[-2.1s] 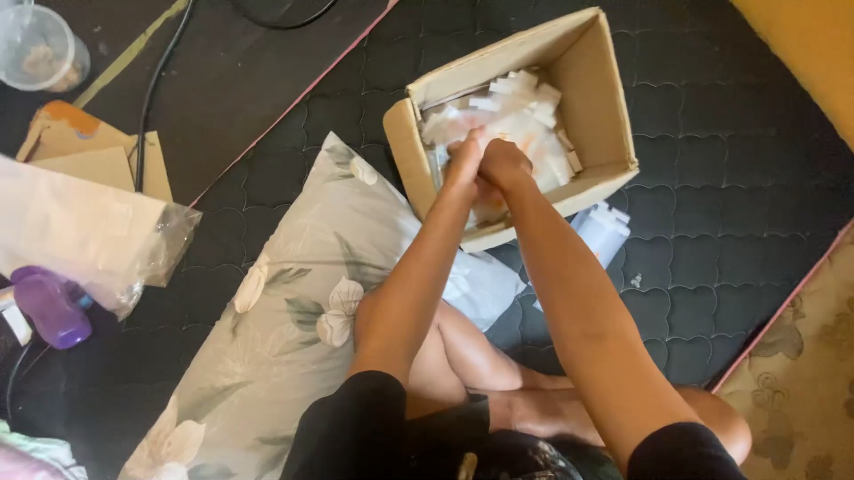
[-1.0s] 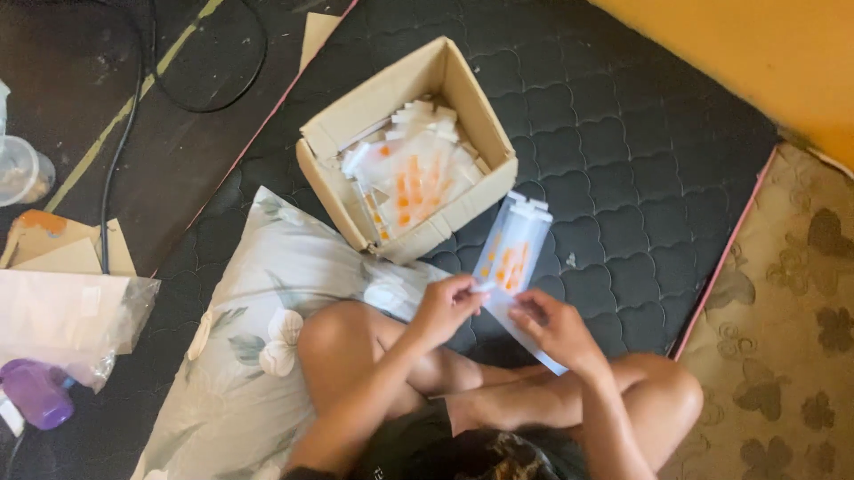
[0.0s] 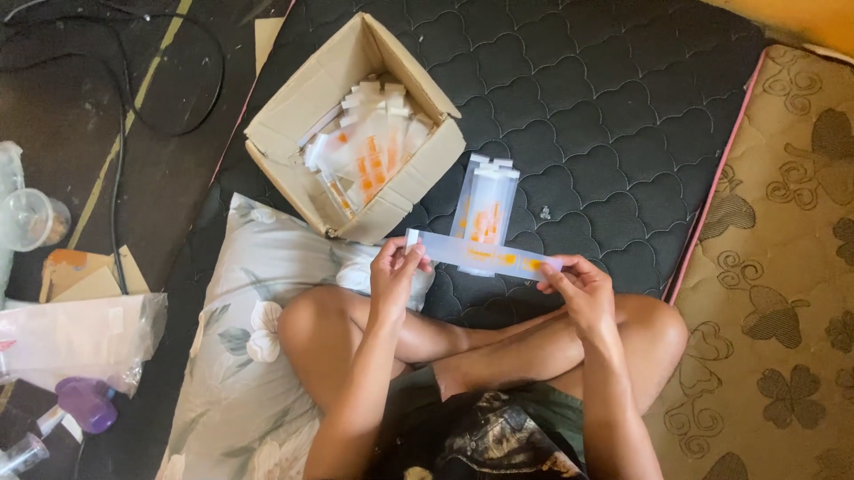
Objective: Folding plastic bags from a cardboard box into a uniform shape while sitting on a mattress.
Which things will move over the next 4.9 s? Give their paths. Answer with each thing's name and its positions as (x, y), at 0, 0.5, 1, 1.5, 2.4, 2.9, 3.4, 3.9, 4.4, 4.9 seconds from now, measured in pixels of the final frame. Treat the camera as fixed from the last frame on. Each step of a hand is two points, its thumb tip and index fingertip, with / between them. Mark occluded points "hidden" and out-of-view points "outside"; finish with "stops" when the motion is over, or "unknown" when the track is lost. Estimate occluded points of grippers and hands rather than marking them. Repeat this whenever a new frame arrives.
translucent plastic bag with orange print: (483, 256) (477, 251) (478, 255) (486, 259) (478, 280) (473, 269) (474, 270) (474, 270) (473, 267) (502, 260)
left hand: (420, 247)/(419, 242) (415, 242)/(414, 238) (417, 244)/(418, 241) (425, 262)/(424, 256) (469, 231)/(472, 228) (467, 220)/(469, 219) (470, 220)/(470, 218) (469, 222)/(470, 219) (460, 222)/(463, 219) (445, 254)/(444, 249)
right hand: (545, 268)/(548, 260) (540, 263)/(542, 256) (540, 266)/(542, 257) (541, 266)/(545, 258) (480, 292)/(490, 264) (472, 321)/(480, 289) (473, 320)/(479, 288) (472, 322)/(479, 288) (479, 316)/(480, 311) (542, 281)/(543, 283)

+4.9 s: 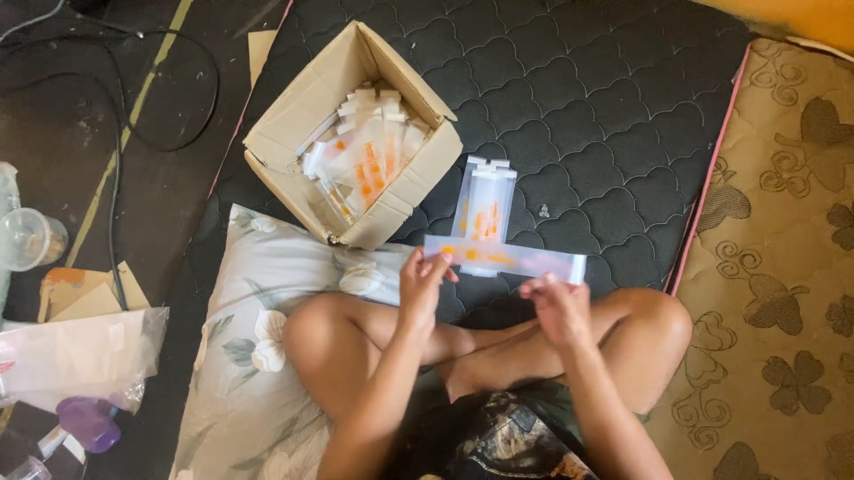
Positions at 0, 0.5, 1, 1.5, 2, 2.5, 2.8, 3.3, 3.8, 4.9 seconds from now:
translucent plastic bag with orange print: (504, 259) (519, 265) (493, 254) (494, 254) (490, 254) (492, 253) (525, 269) (492, 293) (478, 270) (482, 254)
left hand: (448, 255)/(446, 251) (454, 265)/(462, 269) (426, 256)/(433, 253) (422, 257)/(426, 251) (418, 252)/(420, 245) (422, 252)/(424, 246) (462, 299)/(462, 297) (480, 273)/(480, 267) (464, 224)/(465, 221) (472, 208)/(473, 204)
right hand: (545, 279)/(546, 280) (493, 264)/(497, 264) (534, 256)/(539, 254) (537, 257)/(539, 256) (533, 257)/(532, 256) (536, 255)/(536, 254) (554, 251)/(552, 244) (491, 279)/(497, 265) (480, 306)/(487, 290) (484, 320)/(488, 308)

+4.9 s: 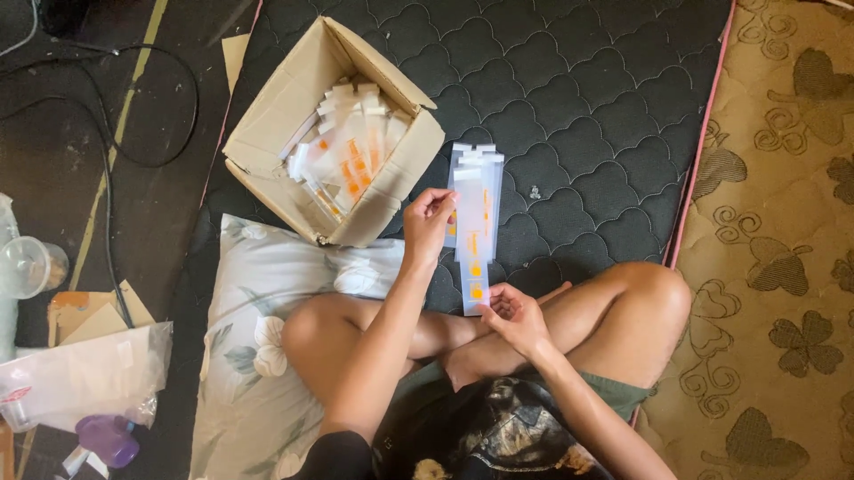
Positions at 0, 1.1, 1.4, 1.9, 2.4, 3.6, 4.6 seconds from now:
translucent plastic bag with orange print: (471, 243) (487, 266) (482, 268) (468, 266) (464, 261) (489, 241) (483, 246)
left hand: (456, 197)/(457, 193) (471, 266)/(474, 245) (477, 243)/(472, 243) (454, 205)/(456, 205) (454, 197)/(455, 196) (422, 226)/(420, 223) (413, 253)/(413, 253)
right hand: (479, 308)/(482, 296) (546, 262)/(492, 256) (524, 261)/(483, 256) (526, 281)/(472, 285) (516, 301)/(467, 315) (538, 261)/(567, 235) (522, 243)/(526, 244)

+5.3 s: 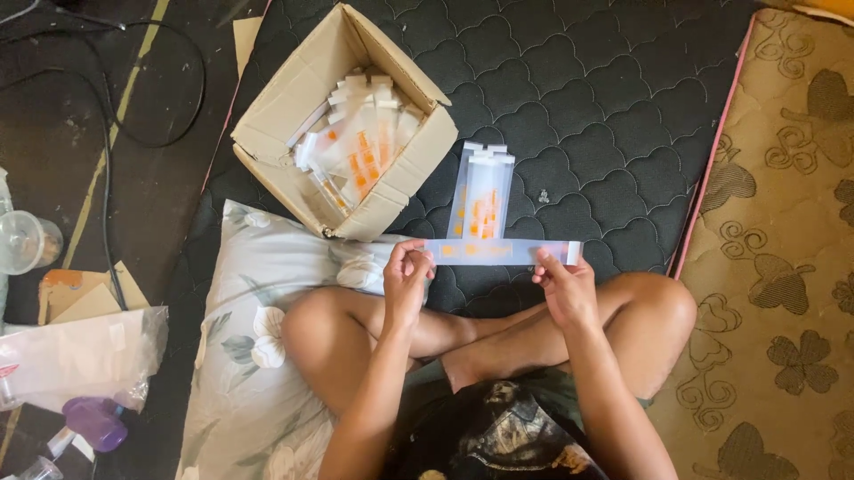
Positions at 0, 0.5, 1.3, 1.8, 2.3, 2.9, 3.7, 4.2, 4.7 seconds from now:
translucent plastic bag with orange print: (503, 252) (503, 252) (502, 270) (476, 264) (472, 254) (473, 257) (494, 248) (515, 270) (471, 249)
left hand: (429, 255)/(426, 246) (424, 253)/(426, 249) (495, 270)/(490, 267) (460, 222)/(464, 225) (460, 216)/(462, 214) (460, 217)/(462, 215) (452, 236)/(448, 232) (475, 265)/(467, 269) (426, 257)/(420, 259)
right hand: (541, 252)/(546, 251) (540, 253)/(546, 253) (497, 272)/(508, 250) (474, 307)/(482, 277) (476, 325)/(482, 298) (473, 328)/(477, 302) (551, 283)/(554, 279) (482, 264)/(488, 269) (527, 258)/(532, 254)

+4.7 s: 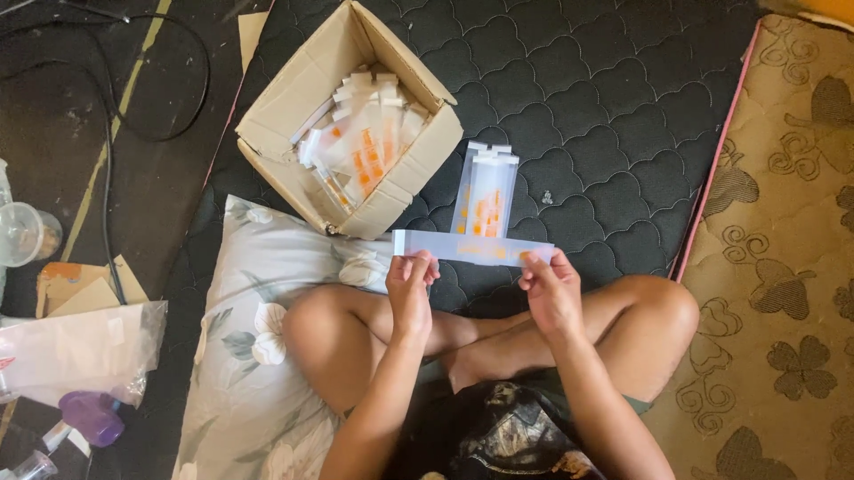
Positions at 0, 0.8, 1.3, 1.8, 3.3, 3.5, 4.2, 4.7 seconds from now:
translucent plastic bag with orange print: (474, 248) (472, 248) (472, 249) (493, 259) (475, 274) (478, 273) (476, 266) (472, 273)
left hand: (429, 255)/(423, 257) (429, 256)/(422, 256) (429, 256)/(424, 255) (449, 279)/(443, 273) (466, 208)/(466, 206) (470, 206)/(469, 205) (463, 203)/(464, 199) (450, 222)/(448, 221)
right hand: (530, 259)/(535, 254) (540, 256)/(543, 252) (540, 256)/(544, 252) (556, 257)/(563, 252) (475, 318)/(476, 305) (479, 316)/(480, 306) stops

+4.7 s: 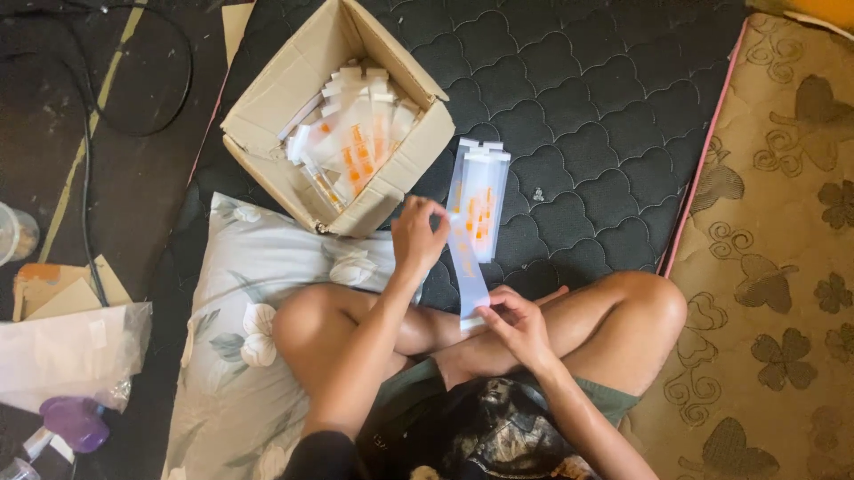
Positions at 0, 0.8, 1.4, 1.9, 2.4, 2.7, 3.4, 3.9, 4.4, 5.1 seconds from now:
translucent plastic bag with orange print: (467, 269) (483, 261) (471, 265) (462, 252) (468, 249) (471, 239) (465, 208) (457, 192) hidden hidden
translucent plastic bag with orange print: hidden hidden hidden hidden hidden hidden hidden hidden (350, 158) (339, 130)
left hand: (444, 218)/(442, 217) (472, 271)/(471, 261) (457, 232)/(458, 230) (454, 217)/(453, 216) (459, 216)/(457, 214) (463, 208)/(462, 206) (461, 189)/(449, 176) (397, 152)/(406, 135) (325, 139)/(334, 161) (334, 137)/(335, 155)
right hand: (477, 309)/(478, 306) (499, 278)/(484, 269) (494, 291)/(479, 285) (483, 319)/(468, 318) (489, 312)/(475, 313) (486, 302)/(473, 300) (455, 269)/(461, 251) (443, 219)/(439, 202) (352, 167)/(362, 158) (343, 129)/(347, 127)

